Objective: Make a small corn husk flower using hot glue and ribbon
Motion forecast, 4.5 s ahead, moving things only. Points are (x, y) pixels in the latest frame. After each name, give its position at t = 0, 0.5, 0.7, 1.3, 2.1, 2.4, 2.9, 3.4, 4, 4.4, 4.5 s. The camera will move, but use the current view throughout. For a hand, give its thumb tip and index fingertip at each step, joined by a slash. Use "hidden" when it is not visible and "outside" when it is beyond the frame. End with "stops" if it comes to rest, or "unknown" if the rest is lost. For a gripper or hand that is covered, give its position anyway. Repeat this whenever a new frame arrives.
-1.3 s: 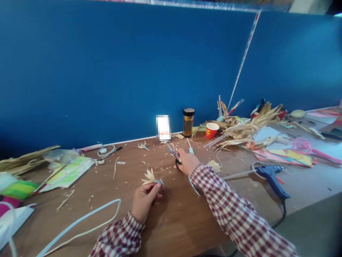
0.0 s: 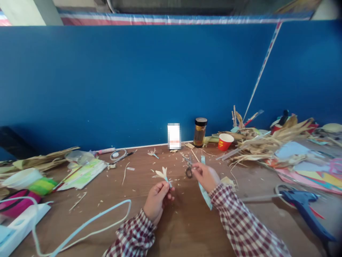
light blue ribbon strip: (204, 190) (200, 179) stops
left hand: (170, 183)/(171, 188) (173, 185)/(173, 190) (172, 185)/(173, 189) (173, 187)/(173, 194) (173, 185)/(173, 190) (172, 185)/(172, 189) (171, 184)/(172, 190) (167, 181)/(167, 185) (170, 183)/(169, 180) (169, 182)/(167, 183) (169, 182)/(167, 182)
right hand: (193, 171)/(191, 170) (172, 187)/(173, 184) (174, 187)/(173, 185) (177, 188)/(174, 189) (193, 166)/(192, 174) (194, 168)/(193, 160) (172, 190)/(172, 185) (192, 166)/(189, 171) (174, 186)/(175, 190) (172, 191)/(173, 186) (181, 188)/(180, 184)

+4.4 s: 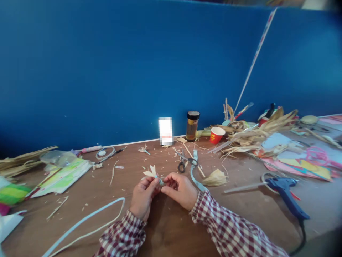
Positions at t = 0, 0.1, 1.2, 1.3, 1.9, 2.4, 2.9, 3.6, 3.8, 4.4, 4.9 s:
corn husk flower: (154, 175) (151, 175) (155, 177) (156, 178) (157, 179) (160, 182) (161, 187) stops
blue hot glue gun: (284, 190) (284, 190) (289, 191) (295, 191) (269, 170) (262, 179) (190, 202) (182, 199) stops
left hand: (159, 180)/(157, 181) (159, 180)/(157, 180) (161, 183)/(157, 181) (162, 183)/(159, 180) (162, 184)/(161, 182) (165, 184)/(163, 185) (165, 187)/(162, 195) stops
right hand: (162, 189)/(164, 183) (172, 186)/(171, 181) (284, 199)/(290, 193) (290, 200)/(296, 190) (278, 185)/(278, 171) (268, 192)/(260, 184) (197, 211)/(197, 216) (191, 203)/(194, 216) stops

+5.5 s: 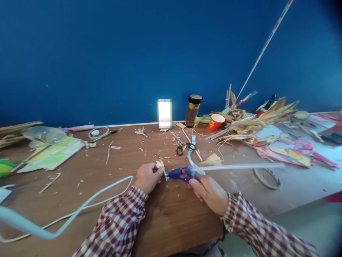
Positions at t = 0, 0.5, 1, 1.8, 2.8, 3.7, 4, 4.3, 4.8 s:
corn husk flower: (160, 167) (161, 167) (161, 167) (160, 163) stops
blue hot glue gun: (184, 174) (186, 173) (185, 177) (245, 168) (269, 174) stops
left hand: (164, 167)/(162, 176) (164, 167)/(161, 176) (164, 167)/(162, 175) (165, 166)/(162, 167) (164, 162)/(160, 167) (163, 162)/(162, 164) (165, 163)/(162, 163) (167, 164)/(165, 162) (165, 163)/(164, 166)
right hand: (192, 178)/(194, 189) (192, 178)/(195, 190) (193, 181)/(195, 191) (255, 179)/(252, 172) (236, 186)/(229, 181) (168, 168)/(166, 170) stops

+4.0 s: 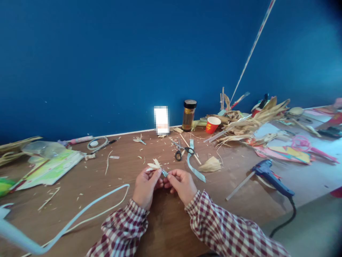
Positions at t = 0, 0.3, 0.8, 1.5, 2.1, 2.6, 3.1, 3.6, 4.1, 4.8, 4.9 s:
left hand: (163, 170)/(160, 170) (165, 171)/(164, 169) (163, 170)/(163, 173) (164, 171)/(159, 174) (165, 172)/(159, 176) (166, 171)/(160, 175) (166, 170)/(163, 173) (166, 172)/(160, 179) (163, 170)/(159, 177) stops
right hand: (167, 174)/(166, 177) (167, 175)/(167, 177) (168, 176)/(167, 177) (168, 177)/(167, 179) (169, 178)/(166, 180) (166, 181)/(167, 181) (167, 179)/(167, 181) (170, 179)/(167, 181) (166, 183)/(170, 172) (163, 187)/(170, 166) (166, 184)/(171, 166)

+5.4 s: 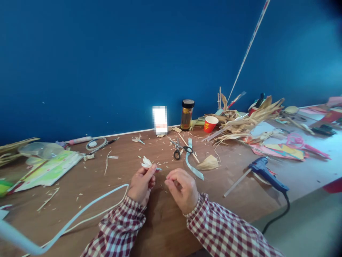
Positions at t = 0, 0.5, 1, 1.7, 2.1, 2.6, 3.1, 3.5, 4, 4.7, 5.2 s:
corn husk flower: (148, 165) (166, 174) (173, 169) (175, 169) (175, 169) (175, 177) (176, 165) (172, 167) (173, 167) (178, 158) (166, 159)
left hand: (157, 165)/(154, 170) (170, 177)/(169, 187) (165, 170)/(173, 184) (172, 179)/(172, 187) (172, 182)/(173, 186) (176, 197)/(176, 200) (172, 177)/(172, 178) (174, 179)/(172, 186) (175, 181)/(173, 187) (174, 179)/(175, 185) (160, 170)/(162, 171)
right hand: (168, 181)/(167, 183) (170, 173)/(166, 179) (173, 168)/(176, 175) (171, 173)/(171, 178) (171, 174)/(168, 182) (175, 187)/(163, 179) (172, 170)/(172, 173) (170, 173)/(171, 176) (170, 173)/(170, 176) (175, 162)/(175, 167) (175, 159)/(170, 162)

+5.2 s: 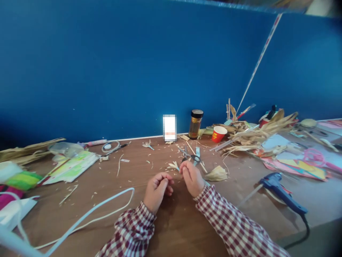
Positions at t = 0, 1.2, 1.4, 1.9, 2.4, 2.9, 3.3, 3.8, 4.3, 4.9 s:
right hand: (184, 167)/(179, 170) (174, 177)/(173, 180) (175, 174)/(174, 177) (173, 178)/(175, 183) (174, 174)/(174, 178) (175, 176)/(174, 177) (176, 173)/(173, 174) (173, 178)/(172, 178) (173, 181)/(175, 182) (179, 175)/(179, 181)

